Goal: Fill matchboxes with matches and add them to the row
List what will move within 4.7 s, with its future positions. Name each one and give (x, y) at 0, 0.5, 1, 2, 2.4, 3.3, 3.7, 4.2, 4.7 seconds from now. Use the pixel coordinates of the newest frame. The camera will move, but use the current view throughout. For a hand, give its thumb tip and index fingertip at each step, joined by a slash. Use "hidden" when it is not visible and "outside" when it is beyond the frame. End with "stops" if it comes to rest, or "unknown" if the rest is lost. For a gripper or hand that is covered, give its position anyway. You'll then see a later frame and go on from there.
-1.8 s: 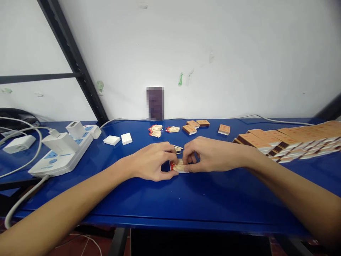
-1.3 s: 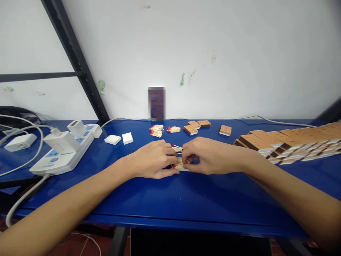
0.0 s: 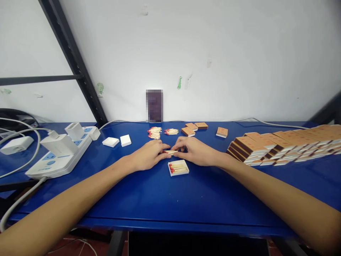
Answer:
small bunch of matches: (171, 151) (171, 151) (174, 149) (179, 163) (179, 163) (177, 166) (175, 167) hidden hidden
left hand: (173, 155)/(171, 154) (171, 152)/(166, 156) (172, 152)/(167, 156) (174, 165)/(172, 164) (173, 164)/(171, 166) (173, 166)/(170, 167) (167, 157)/(170, 157) (167, 154)/(165, 156) (166, 151)/(163, 155)
right hand: (172, 153)/(170, 155) (172, 152)/(172, 154) (175, 150)/(179, 154) (187, 166)/(182, 163) (186, 164)/(182, 163) (182, 166)/(181, 167) (179, 166)/(182, 168) (172, 154)/(174, 154) (180, 148)/(182, 151)

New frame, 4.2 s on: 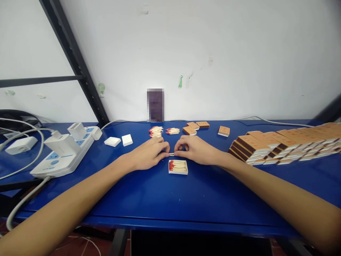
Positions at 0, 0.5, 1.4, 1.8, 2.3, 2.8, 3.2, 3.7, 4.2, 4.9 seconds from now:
orange matchbox sleeve: (224, 131) (224, 131) (224, 131) (224, 131) (225, 132) (200, 139) (197, 160) (201, 160) (198, 172) (200, 166)
single red-tipped match: (172, 154) (171, 151) (166, 153) (185, 164) (182, 151) (175, 149) (183, 164) hidden hidden hidden
left hand: (169, 154)/(167, 155) (168, 150)/(165, 155) (164, 150)/(163, 153) (181, 162)/(178, 166) (180, 150)/(181, 151) (173, 147)/(183, 152) (181, 164)/(185, 165) (177, 170)/(183, 156) (174, 174)/(170, 164) (174, 173)/(175, 159)
right hand: (174, 154)/(175, 154) (182, 147)/(184, 150) (197, 149)/(188, 146) (220, 103)/(225, 106) (229, 139)/(219, 134) (200, 145)/(199, 139) (189, 163)/(197, 158) (198, 166)/(189, 155) (198, 181)/(179, 169) (198, 175)/(180, 160)

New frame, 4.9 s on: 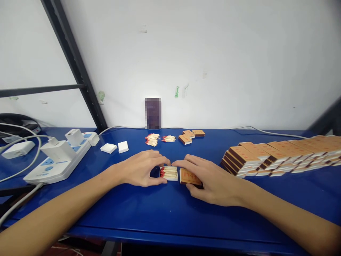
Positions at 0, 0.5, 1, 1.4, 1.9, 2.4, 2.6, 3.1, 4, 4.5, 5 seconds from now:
orange matchbox sleeve: (190, 177) (184, 171) (181, 180) (185, 187) (224, 184) (223, 172) (221, 173) (212, 174) stops
white matchbox tray: (123, 146) (123, 146) (123, 146) (123, 146) (123, 146) (131, 154) (139, 161) (165, 176) (179, 185) stops
orange matchbox sleeve: (185, 139) (185, 139) (185, 139) (185, 139) (185, 139) (185, 139) (185, 139) (184, 140) hidden hidden (197, 156)
small pile of red-tipped matches: (169, 139) (169, 139) (169, 139) (169, 139) (169, 139) (169, 139) (169, 139) (169, 139) (169, 139) (169, 139) (165, 145)
left hand: (167, 182)/(169, 167) (167, 177)/(164, 174) (176, 195)/(168, 176) (176, 193)/(159, 178) (124, 150)/(123, 138) (133, 160)/(132, 150) (140, 169)/(140, 158) (166, 190)/(175, 169) (168, 172)/(167, 175) (151, 143)/(155, 134) (152, 145)/(158, 136)
right hand: (190, 186)/(173, 169) (185, 178)/(177, 162) (180, 188)/(175, 174) (184, 192)/(177, 182) (228, 191)/(216, 178) (225, 177)/(212, 166) (230, 179)/(211, 169) (191, 142)/(180, 136) (174, 145)/(171, 144) (178, 143)/(174, 139) (168, 147)/(164, 148)

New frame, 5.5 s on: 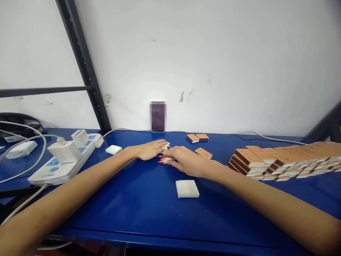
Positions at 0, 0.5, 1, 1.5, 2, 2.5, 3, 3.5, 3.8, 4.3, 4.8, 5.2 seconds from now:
left hand: (166, 148)/(168, 143) (160, 144)/(164, 138) (166, 165)/(167, 165) (167, 165)/(167, 167) (167, 166)/(167, 168) (170, 174)/(170, 175) (162, 162)/(160, 164) (163, 162)/(161, 165) (165, 165)/(163, 167) (163, 166)/(166, 170) (164, 161)/(164, 163) (163, 163)/(163, 164)
right hand: (166, 161)/(164, 163) (178, 159)/(175, 161) (178, 164)/(173, 165) (178, 164)/(176, 166) (177, 166)/(176, 168) (175, 164)/(174, 166) (174, 163)/(174, 166) (177, 170)/(178, 174) (177, 162)/(175, 165) (176, 162)/(175, 165) (177, 165)/(175, 169) (177, 165)/(173, 169)

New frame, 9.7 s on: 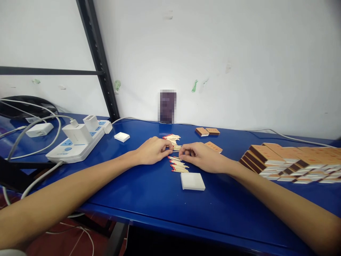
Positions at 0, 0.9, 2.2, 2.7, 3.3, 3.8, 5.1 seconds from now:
right hand: (180, 156)/(181, 161) (182, 150)/(180, 153) (183, 149)/(184, 153) (181, 151)/(181, 155) (182, 151)/(180, 152) (182, 151)/(179, 153) (186, 151)/(177, 154)

